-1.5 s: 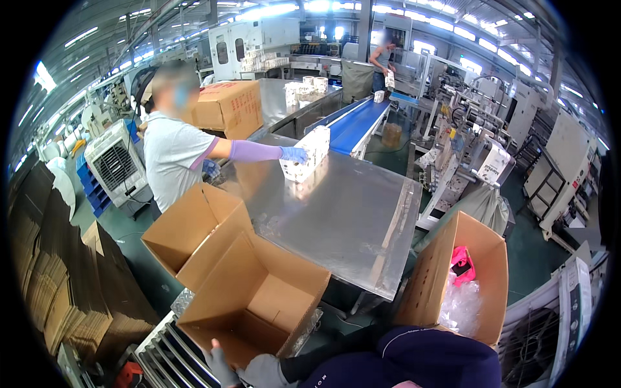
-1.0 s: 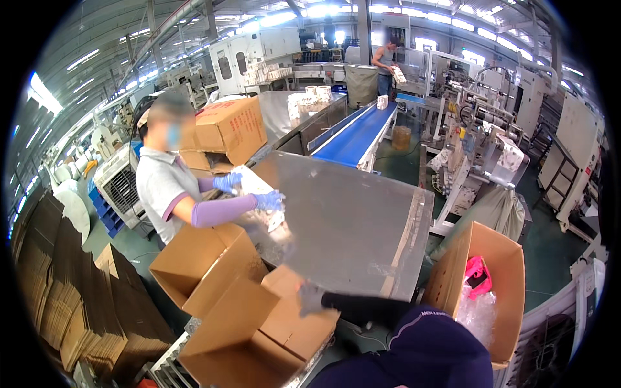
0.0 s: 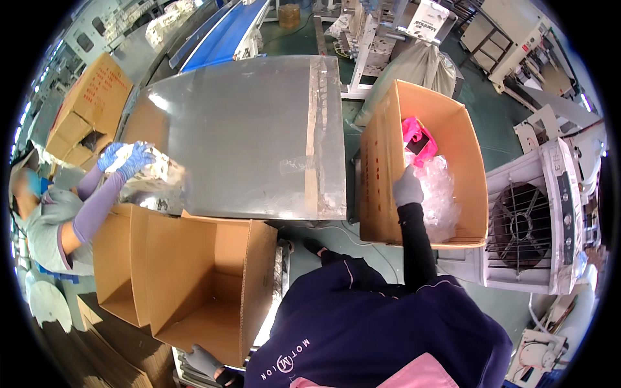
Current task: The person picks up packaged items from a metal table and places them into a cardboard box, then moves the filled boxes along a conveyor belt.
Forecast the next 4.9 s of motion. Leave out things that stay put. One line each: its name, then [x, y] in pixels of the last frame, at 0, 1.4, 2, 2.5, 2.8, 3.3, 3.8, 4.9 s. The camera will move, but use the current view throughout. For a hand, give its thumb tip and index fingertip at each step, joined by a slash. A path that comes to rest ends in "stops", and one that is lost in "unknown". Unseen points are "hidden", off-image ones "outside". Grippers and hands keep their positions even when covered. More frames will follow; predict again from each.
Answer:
open brown cardboard box: [209, 286] [210, 295] [209, 301] [195, 280] [202, 278] [193, 282] [193, 292] [195, 301]
left hand: [191, 345]/[192, 342] [190, 352]/[188, 351] [185, 354]/[173, 355] [173, 336]/[160, 345] [174, 334]/[158, 339] [170, 336]/[153, 346] [175, 339]/[156, 348] [176, 347]/[162, 353]
right hand: [399, 179]/[410, 165] [404, 163]/[409, 153] [283, 167]/[290, 146] [287, 162]/[292, 142] [330, 144]/[322, 118] [411, 160]/[415, 150] [375, 129]/[373, 130] [421, 153]/[420, 154]

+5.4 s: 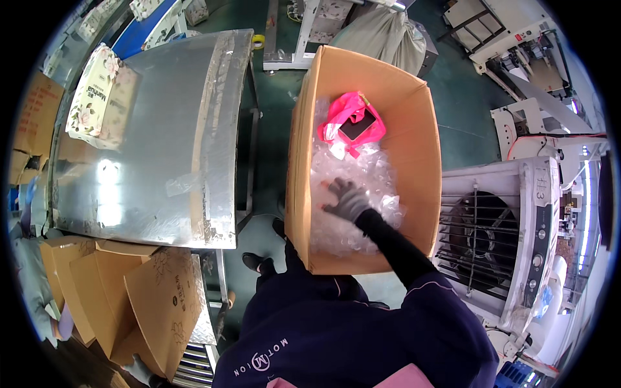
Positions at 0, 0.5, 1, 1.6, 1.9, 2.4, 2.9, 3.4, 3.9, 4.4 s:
open brown cardboard box: [138, 306] [135, 304] [134, 303] [137, 298] [126, 309] [121, 309] [95, 294] [107, 292] [106, 304] [120, 288]
left hand: [131, 353]/[122, 360] [130, 353]/[117, 361] [135, 356]/[123, 364] [129, 348]/[118, 354] [130, 353]/[120, 357] [118, 364]/[111, 369] [106, 324]/[96, 317] [124, 308]/[113, 296] [133, 307]/[121, 293] [134, 326]/[127, 316]
right hand: [323, 209]/[328, 184] [332, 144]/[339, 143] [310, 192]/[311, 174] [347, 202]/[345, 185] [358, 178]/[365, 171] [197, 87]/[203, 80] [132, 159]/[130, 136] [170, 159]/[164, 132] [375, 186]/[386, 178] [343, 178]/[348, 174]

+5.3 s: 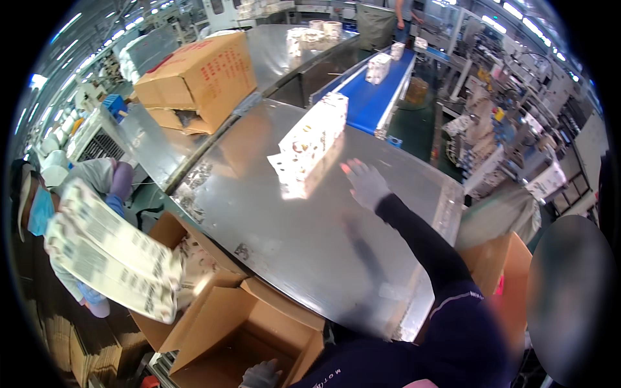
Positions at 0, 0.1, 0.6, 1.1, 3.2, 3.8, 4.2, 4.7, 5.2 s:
open brown cardboard box: [247, 339] [250, 341] [242, 334] [255, 351] stops
floral tissue pack: [312, 139] [311, 139] [323, 173] [349, 246] [298, 359] [293, 348] [291, 348] [298, 349] [308, 344]
floral tissue pack: [378, 68] [378, 68] [378, 68] [378, 68] [216, 374] [273, 338] stops
floral tissue pack: [397, 50] [397, 50] [397, 50] [397, 50] [397, 50] [397, 50] [328, 138] [328, 184] [347, 264]
left hand: [281, 373]/[274, 363] [271, 373]/[262, 361] [280, 369]/[272, 353] [328, 274]/[320, 239] [301, 375]/[282, 355] [287, 367]/[274, 363] [273, 370]/[261, 365] [291, 367]/[277, 352] [350, 290]/[350, 249]
right hand: [353, 187]/[345, 167] [317, 150]/[303, 137] [294, 179]/[296, 148] [347, 249]/[344, 225] [271, 347]/[244, 329] [293, 224]/[281, 208] [285, 142]/[287, 137] [357, 213]/[365, 179] [372, 261]/[370, 245]

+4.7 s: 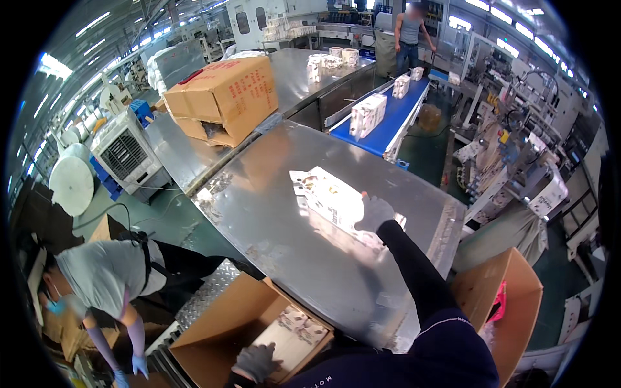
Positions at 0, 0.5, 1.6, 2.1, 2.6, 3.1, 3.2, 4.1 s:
floral tissue pack: [335, 202] [334, 270] [342, 304] [274, 374] [263, 377] [272, 372] [272, 370] [280, 368]
floral tissue pack: [368, 114] [368, 114] [359, 202] [328, 253] [251, 333] [252, 325] stops
left hand: [282, 365]/[270, 350] [346, 294]/[348, 256] [347, 317]/[356, 296] [277, 377]/[268, 353] [284, 380]/[276, 348] [282, 373]/[272, 349] stops
right hand: [357, 225]/[366, 194] [368, 268]/[368, 254] [374, 220]/[388, 193] [357, 249]/[341, 247] [274, 336]/[256, 323] [468, 255]/[480, 240] [511, 281]/[521, 273] [508, 312]/[510, 315]

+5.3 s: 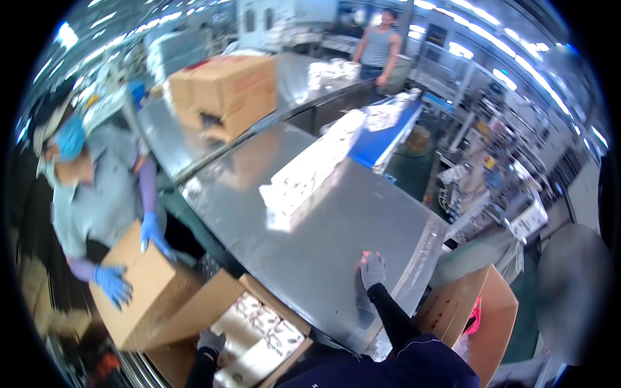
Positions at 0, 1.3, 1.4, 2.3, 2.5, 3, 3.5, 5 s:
open brown cardboard box: [233, 335] [233, 335] [233, 335] [233, 335] [233, 335] [233, 335] [218, 341] [160, 381]
floral tissue pack: [303, 175] [275, 228] [280, 227] [301, 247] [248, 308] [246, 338] [231, 338] hidden
floral tissue pack: [344, 131] [344, 131] [322, 136] [340, 187] [326, 212] [221, 318] [211, 317] hidden
left hand: [228, 333]/[207, 325] [272, 253]/[275, 215] [283, 248]/[284, 213] [280, 273]/[283, 238] [235, 344]/[208, 320] [256, 350]/[236, 330] [162, 374]/[157, 365] [149, 361]/[140, 351]
right hand: [363, 261]/[369, 251] [286, 185]/[286, 178] [316, 168]/[305, 154] [347, 201]/[351, 205] [341, 209]/[330, 211] [244, 321]/[223, 304] [268, 291]/[276, 275] [217, 346]/[215, 337]

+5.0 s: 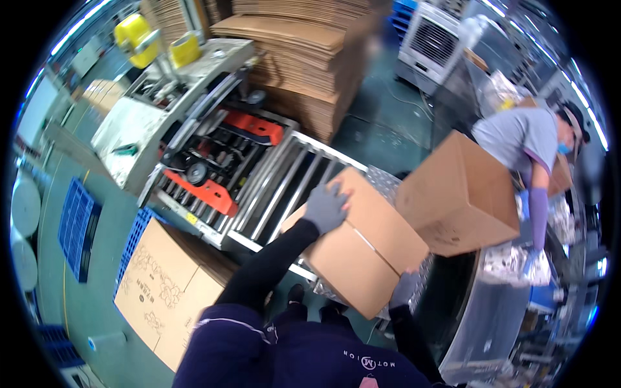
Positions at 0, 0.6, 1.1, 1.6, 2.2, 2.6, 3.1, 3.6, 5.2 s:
open brown cardboard box: [357, 241] [263, 153] [248, 145] [215, 152] [215, 152] hidden hidden hidden hidden
flat printed cardboard carton: [170, 291] [170, 291] [170, 291] [175, 319] [275, 358] [420, 347] [456, 349] [457, 326] [473, 335]
left hand: [346, 206]/[349, 190] [277, 146]/[267, 127] [279, 221]/[263, 194] [258, 320]/[247, 306] [358, 373]/[364, 364] [367, 372]/[370, 376] [414, 341]/[409, 337] [445, 270]/[434, 253] [452, 313]/[464, 297]
right hand: [408, 270]/[409, 262] [328, 175]/[348, 173] [290, 133]/[307, 129] [361, 323]/[363, 311] [319, 332]/[314, 325] [471, 334]/[472, 315] [494, 289]/[506, 278] [491, 277]/[511, 274] [475, 307]/[481, 303]

